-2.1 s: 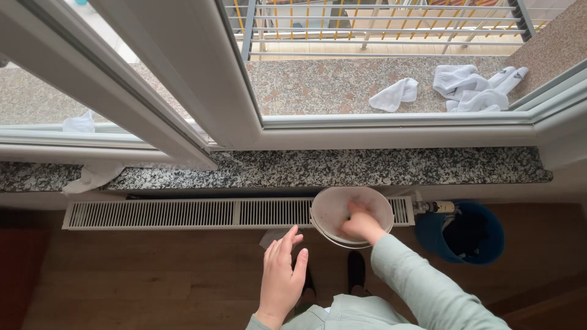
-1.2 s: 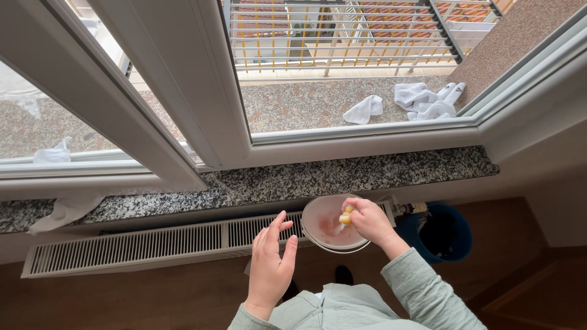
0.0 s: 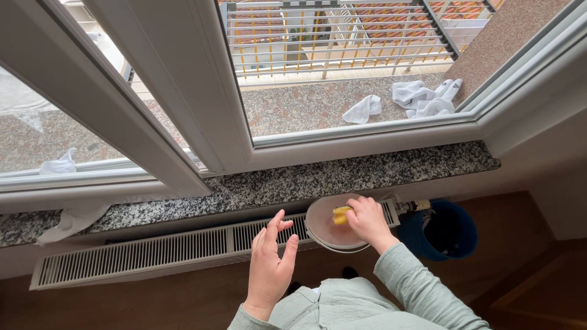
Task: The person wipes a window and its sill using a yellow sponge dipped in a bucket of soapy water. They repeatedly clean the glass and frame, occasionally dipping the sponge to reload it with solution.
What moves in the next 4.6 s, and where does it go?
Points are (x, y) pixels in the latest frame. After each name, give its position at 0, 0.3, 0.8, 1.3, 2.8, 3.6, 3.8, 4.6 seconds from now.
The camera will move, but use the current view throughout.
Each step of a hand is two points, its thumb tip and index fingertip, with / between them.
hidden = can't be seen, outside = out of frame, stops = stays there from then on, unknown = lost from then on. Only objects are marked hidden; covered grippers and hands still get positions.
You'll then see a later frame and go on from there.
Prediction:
yellow sponge with dark scouring side: (341, 215) (352, 209) (351, 209) (342, 225) outside outside outside (534, 61)
left hand: (294, 238)/(284, 212) (299, 235)/(289, 210) (295, 234)/(286, 209) (302, 229)/(292, 204) (387, 163)/(369, 146) (412, 172)/(391, 152) (412, 175)/(390, 156) (420, 184)/(398, 163)
right hand: (350, 211)/(348, 208) (347, 213)/(348, 204) (353, 212)/(350, 210) (340, 221)/(342, 219) outside outside (546, 43)/outside (519, 79)/(550, 56)

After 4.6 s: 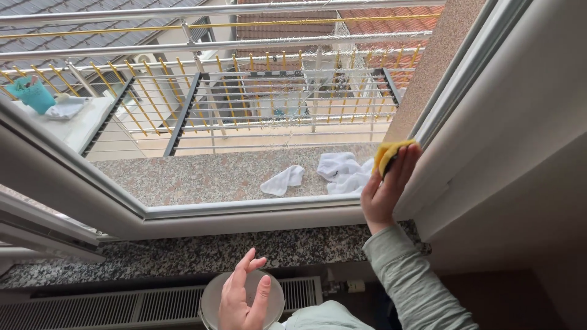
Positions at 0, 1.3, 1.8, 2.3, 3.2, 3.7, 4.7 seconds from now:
yellow sponge with dark scouring side: (391, 155) (258, 220) (237, 223) (243, 223) (175, 225) (137, 230) (225, 294)
left hand: (265, 278)/(254, 250) (211, 241)/(206, 223) (196, 236)/(201, 218) (193, 237)/(199, 217) (114, 268)/(120, 252) (84, 280)/(91, 264) (108, 277)/(110, 260)
right hand: (380, 171)/(404, 151) (265, 232)/(256, 214) (246, 236)/(235, 221) (250, 236)/(241, 218) (183, 241)/(172, 223) (148, 242)/(134, 227) (209, 296)/(226, 285)

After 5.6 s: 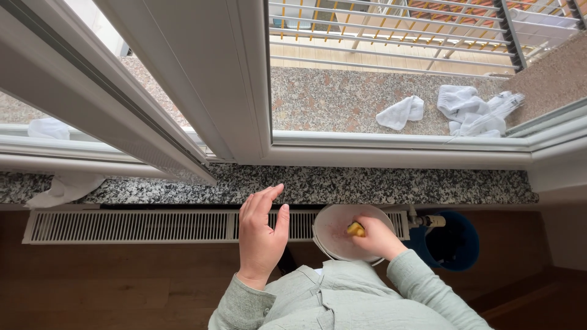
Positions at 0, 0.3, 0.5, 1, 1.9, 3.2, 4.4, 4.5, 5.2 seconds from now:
yellow sponge with dark scouring side: (356, 229) (346, 194) (312, 164) (286, 155) (288, 159) (282, 161) (275, 159) (272, 161) (283, 160)
left hand: (285, 206)/(284, 188) (299, 198)/(299, 180) (306, 179)/(297, 155) (287, 167)/(286, 164) (260, 179)/(260, 171) (257, 181)/(256, 173) (251, 184)/(250, 176) (252, 183)/(251, 175) (257, 179)/(256, 171)
right hand: (355, 236)/(352, 232) (341, 209)/(339, 178) (314, 172)/(307, 147) (289, 164)/(284, 149) (295, 165)/(289, 146) (291, 168)/(281, 146) (285, 163)/(275, 146) (283, 166)/(273, 148) (294, 172)/(283, 149)

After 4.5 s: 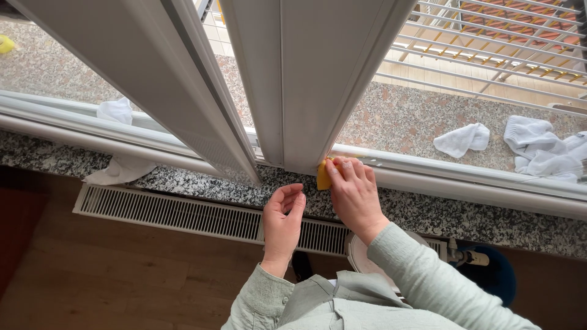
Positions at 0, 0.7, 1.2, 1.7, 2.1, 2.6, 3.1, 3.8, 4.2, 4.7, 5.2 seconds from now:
yellow sponge with dark scouring side: (325, 175) (336, 176) (328, 176) (326, 176) (328, 177) (328, 176) (373, 183) (394, 186) (421, 190) (490, 201) (530, 207)
left hand: (303, 196)/(302, 187) (309, 192)/(308, 184) (306, 196)/(304, 188) (306, 200)/(304, 190) (303, 202)/(301, 193) (309, 203)/(307, 194) (333, 205)/(330, 195) (353, 213)/(353, 204) (392, 212)/(391, 204) (447, 220)/(445, 211) (480, 230)/(476, 221)
right hand: (334, 182)/(328, 163) (345, 190)/(337, 165) (339, 188)/(330, 164) (338, 189)/(328, 164) (340, 190)/(331, 166) (338, 188)/(330, 165) (386, 198)/(379, 172) (404, 199)/(401, 176) (433, 204)/(426, 176) (499, 214)/(497, 189) (537, 219)/(535, 195)

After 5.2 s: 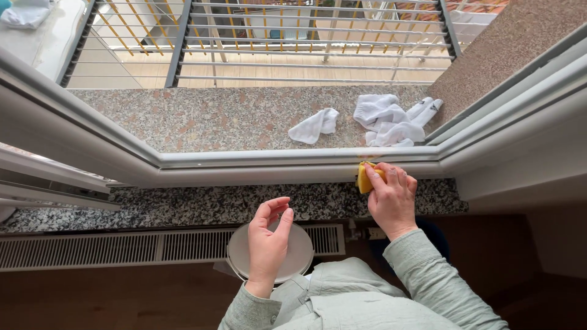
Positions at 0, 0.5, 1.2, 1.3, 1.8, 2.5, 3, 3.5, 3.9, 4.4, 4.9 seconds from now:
yellow sponge with dark scouring side: (367, 178) (381, 177) (421, 175) (428, 176) (402, 173) (401, 175) (383, 174) (327, 178) (276, 240) (278, 243) (272, 249)
left hand: (290, 210)/(289, 202) (324, 215)/(324, 206) (366, 205)/(366, 198) (367, 203)/(367, 196) (375, 198)/(375, 191) (360, 205)/(360, 197) (336, 216)/(336, 207) (284, 242)/(286, 230) (234, 266)/(235, 252) (209, 264)/(210, 252) (222, 248)/(221, 237)
right hand: (376, 188)/(367, 167) (389, 193)/(386, 167) (431, 191)/(428, 165) (437, 192)/(436, 166) (407, 188)/(412, 162) (408, 189)/(411, 164) (388, 190)/(393, 165) (335, 192)/(334, 166) (286, 249)/(278, 230) (285, 245)/(285, 237) (276, 256)/(269, 233)

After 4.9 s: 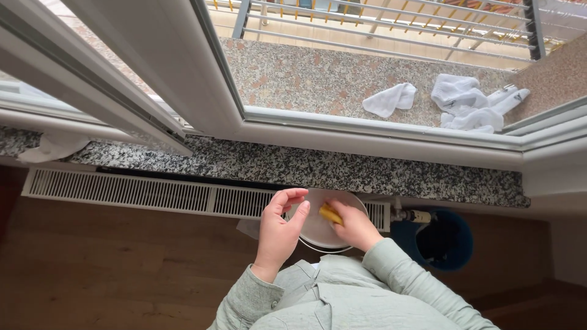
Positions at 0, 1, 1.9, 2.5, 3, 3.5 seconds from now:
yellow sponge with dark scouring side: (330, 215) (355, 207) (465, 47) (260, 51) outside (358, 132)
left hand: (308, 205)/(308, 194) (315, 194)/(317, 185) (312, 174)/(314, 164) (298, 183)/(301, 173) (277, 188)/(277, 176) (295, 189)/(297, 178)
right hand: (334, 222)/(327, 200) (361, 220)/(341, 197) (483, 64)/(443, 46) (285, 73)/(239, 54) outside (392, 143)/(352, 140)

